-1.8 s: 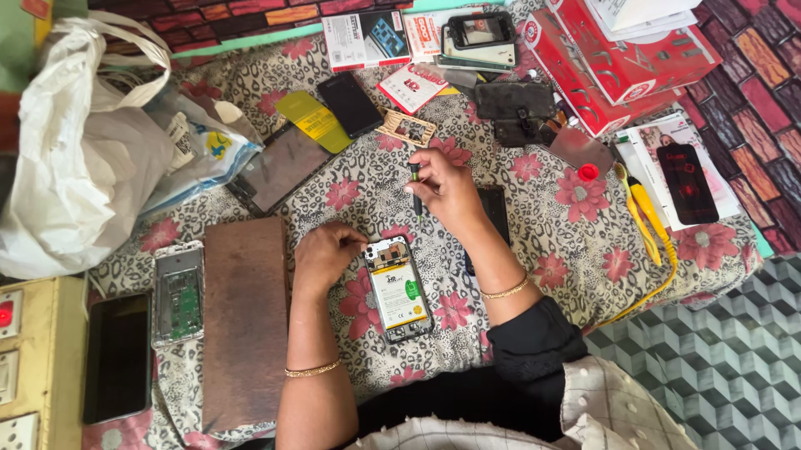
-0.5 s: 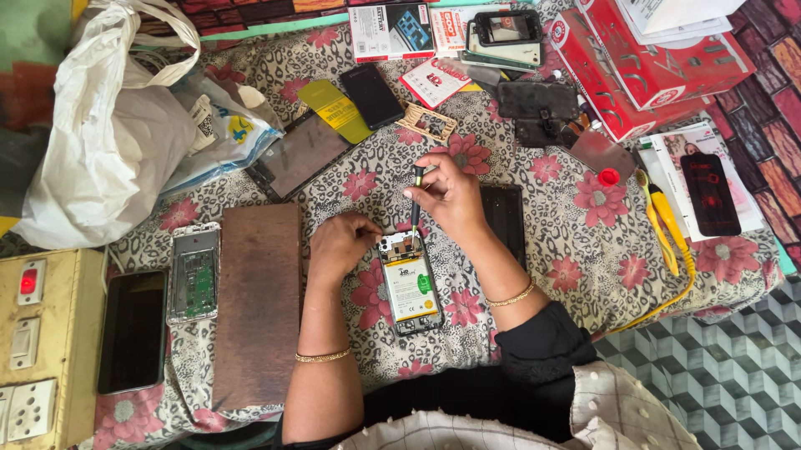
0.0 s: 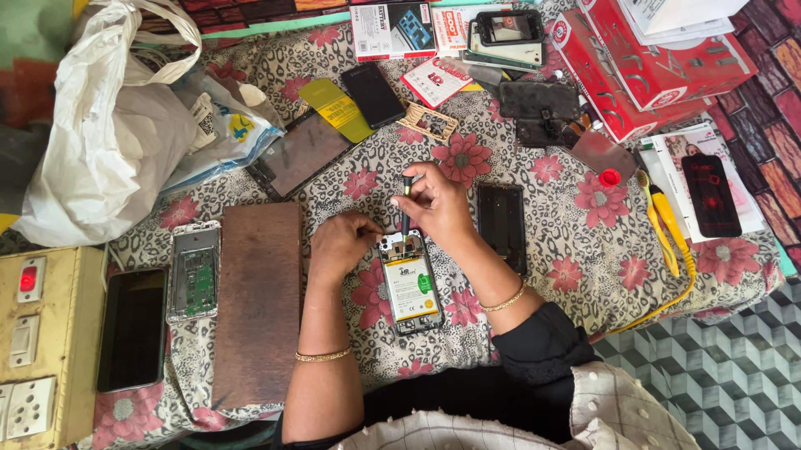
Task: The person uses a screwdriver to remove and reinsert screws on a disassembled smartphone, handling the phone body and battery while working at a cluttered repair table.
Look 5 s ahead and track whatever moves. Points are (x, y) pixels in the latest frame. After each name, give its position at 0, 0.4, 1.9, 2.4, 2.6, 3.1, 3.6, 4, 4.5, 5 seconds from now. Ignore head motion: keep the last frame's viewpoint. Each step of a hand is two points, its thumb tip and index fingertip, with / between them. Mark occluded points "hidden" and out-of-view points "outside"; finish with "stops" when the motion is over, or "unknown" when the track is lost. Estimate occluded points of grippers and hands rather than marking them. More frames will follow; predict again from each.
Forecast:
black and green screwdriver: (407, 206) (417, 201) (437, 189) (428, 187) (428, 186) (405, 192) (396, 193) stops
left hand: (379, 238)/(377, 231) (379, 237)/(377, 232) (383, 228)/(382, 220) (405, 235)/(402, 216) (403, 227)/(399, 217) (384, 221)/(383, 214) stops
right hand: (394, 199)/(406, 174) (404, 189)/(417, 167) (434, 164)/(455, 151) (429, 165)/(451, 151) (428, 164)/(450, 150) (395, 195)/(422, 162) (386, 206)/(407, 162) (386, 209)/(403, 167) stops

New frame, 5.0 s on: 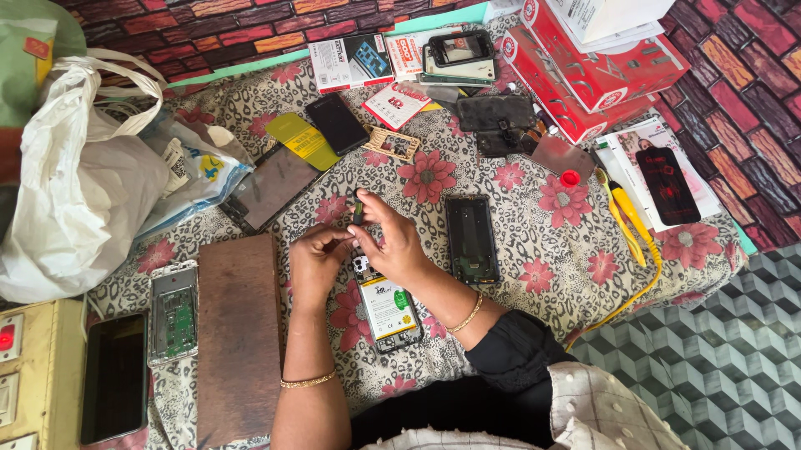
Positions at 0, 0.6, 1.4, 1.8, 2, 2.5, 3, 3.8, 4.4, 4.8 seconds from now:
black and green screwdriver: (357, 217) (434, 168) (427, 172) (442, 162) (416, 174) (375, 205) (373, 207) (350, 239) (344, 235) (356, 232)
left hand: (352, 243)/(350, 231) (348, 234)/(336, 234) (338, 229)/(327, 236) (326, 222)/(319, 235) (332, 227)/(323, 233) (335, 231)/(323, 237) (338, 229)/(327, 229) (335, 221)/(325, 229) (338, 223)/(329, 232) (338, 227)/(329, 231)
right hand: (351, 231)/(361, 192) (419, 180)/(467, 153) (413, 182)/(455, 156) (422, 175)/(476, 142) (400, 188)/(440, 153) (367, 226)/(375, 170) (365, 222)/(367, 173) (342, 252)/(351, 238) (344, 254)/(347, 238) (351, 238)/(357, 214)

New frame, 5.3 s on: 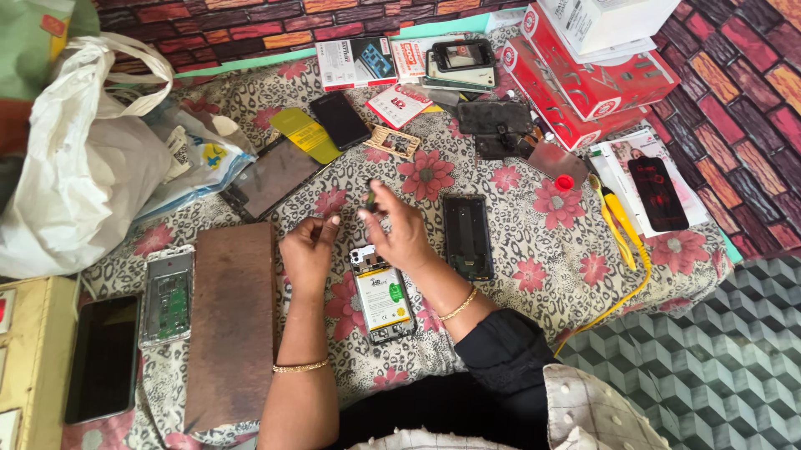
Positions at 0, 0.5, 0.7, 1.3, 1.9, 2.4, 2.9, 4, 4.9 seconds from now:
black and green screwdriver: (370, 204) (381, 192) (381, 198) (446, 244) (560, 152) (522, 151) (537, 154) (486, 113) hidden
dusty dark phone panel: (493, 117) (493, 117) (493, 117) (493, 117) (493, 117) (493, 117) (493, 117) (480, 102) (487, 108)
small black phone part: (499, 146) (499, 146) (499, 146) (499, 146) (499, 146) (507, 144) (518, 151) hidden hidden
left hand: (335, 218)/(329, 228) (334, 218)/(325, 224) (339, 222)/(329, 227) (345, 227)/(334, 232) (364, 268)/(360, 276) (364, 269)/(357, 275) (365, 267)/(360, 274) stops
right hand: (359, 213)/(372, 181) (373, 201)/(384, 168) (374, 204)/(379, 178) (429, 255)/(470, 229) (547, 157)/(546, 148) (524, 160)/(524, 154) (536, 162)/(533, 152) (492, 126)/(486, 91) (501, 154)/(482, 110)

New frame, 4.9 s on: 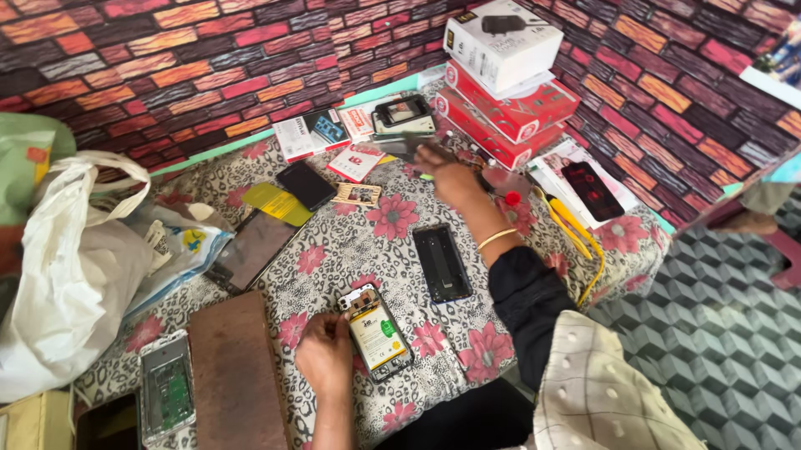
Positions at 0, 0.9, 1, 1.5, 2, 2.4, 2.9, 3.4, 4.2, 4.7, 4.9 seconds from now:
black and green screwdriver: hidden (503, 218) (517, 218) (575, 235) (575, 250) (468, 252) (496, 242) (481, 235) (374, 248) (379, 248) (370, 254)
black phone back cover: (442, 262) (442, 262) (442, 262) (442, 262) (442, 262) (437, 262) (460, 254) (424, 267) stops
left hand: (343, 315)/(340, 323) (336, 314)/(330, 323) (335, 313)/(329, 322) (336, 312)/(329, 322) (333, 312)/(326, 318) (330, 312)/(324, 319) (320, 314)/(314, 323) (319, 312)/(313, 322) (319, 328)/(316, 336) (328, 335)/(323, 339) (329, 336)/(323, 339)
right hand: (442, 188)/(416, 155) (501, 229)/(501, 208) (511, 224)/(512, 207) (557, 225)/(563, 218) (594, 225)/(590, 227) (454, 271)/(464, 265) (483, 257)/(488, 255) (472, 243)/(476, 226) (377, 268)/(383, 229) (376, 259)/(398, 222) (367, 266)/(388, 221)

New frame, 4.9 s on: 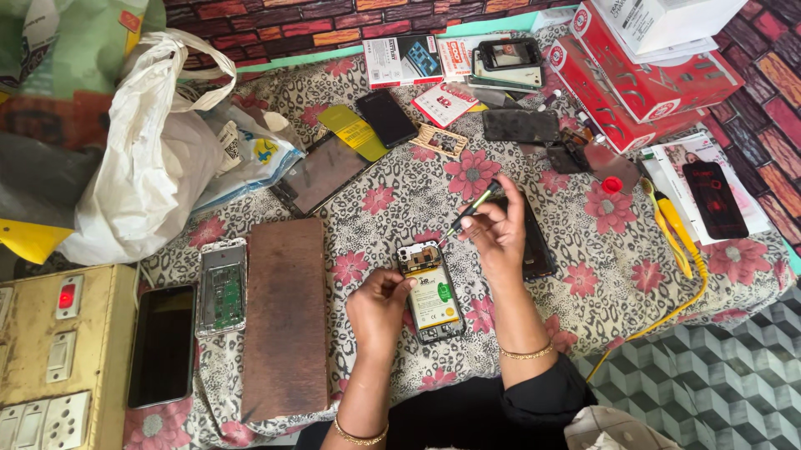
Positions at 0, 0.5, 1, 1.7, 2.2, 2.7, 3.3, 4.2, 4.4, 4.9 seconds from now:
black and green screwdriver: (472, 209) (456, 233) (447, 309) (438, 308) (441, 313) (441, 321) (442, 314) (438, 319) (438, 316) (438, 310)
left hand: (408, 279)/(401, 280) (389, 285)/(389, 285) (388, 338)/(400, 321) (386, 329)/(397, 315) (387, 335)/(399, 320) (386, 334)/(398, 318) (389, 328)/(398, 315) (389, 326)/(399, 312) (400, 316)/(397, 309) (404, 311)/(397, 305)
right hand: (466, 220)/(501, 178) (460, 240)/(498, 193) (446, 322)/(495, 283) (438, 322)/(477, 286) (440, 324)/(482, 292) (436, 332)/(477, 302) (441, 328)/(481, 298) (436, 328)/(472, 303) (436, 326)/(470, 301) (438, 323)/(474, 296)

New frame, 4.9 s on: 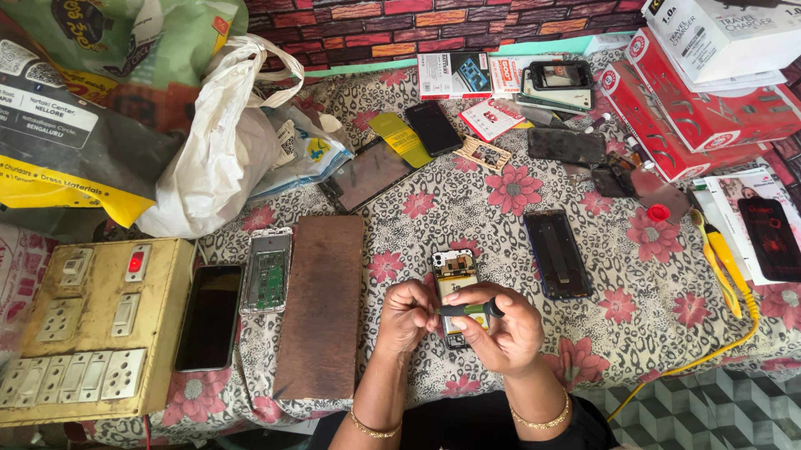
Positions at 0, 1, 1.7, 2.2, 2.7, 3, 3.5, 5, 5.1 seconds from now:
black and green screwdriver: (464, 310) (505, 230) (502, 225) (501, 224) (496, 225) (495, 227) (492, 231) (472, 258) (473, 257)
opened smartphone with exposed battery: (459, 290) (459, 290) (459, 290) (459, 290) (459, 290) (459, 290) (463, 289) (456, 257) (457, 257)
left hand: (430, 313)/(424, 308) (429, 288)/(422, 265) (440, 297)/(433, 275) (439, 294)/(433, 280) (437, 295)/(433, 291) (435, 295)/(432, 293) (436, 296)/(430, 291) (448, 295)/(428, 286) (449, 295)/(428, 286)
right hand: (463, 324)/(500, 299) (495, 240)/(529, 205) (495, 233)/(530, 196) (492, 233)/(527, 197) (486, 237)/(516, 199) (488, 239)/(513, 199) (486, 244)/(507, 201) (471, 270)/(475, 229) (470, 271)/(475, 228)

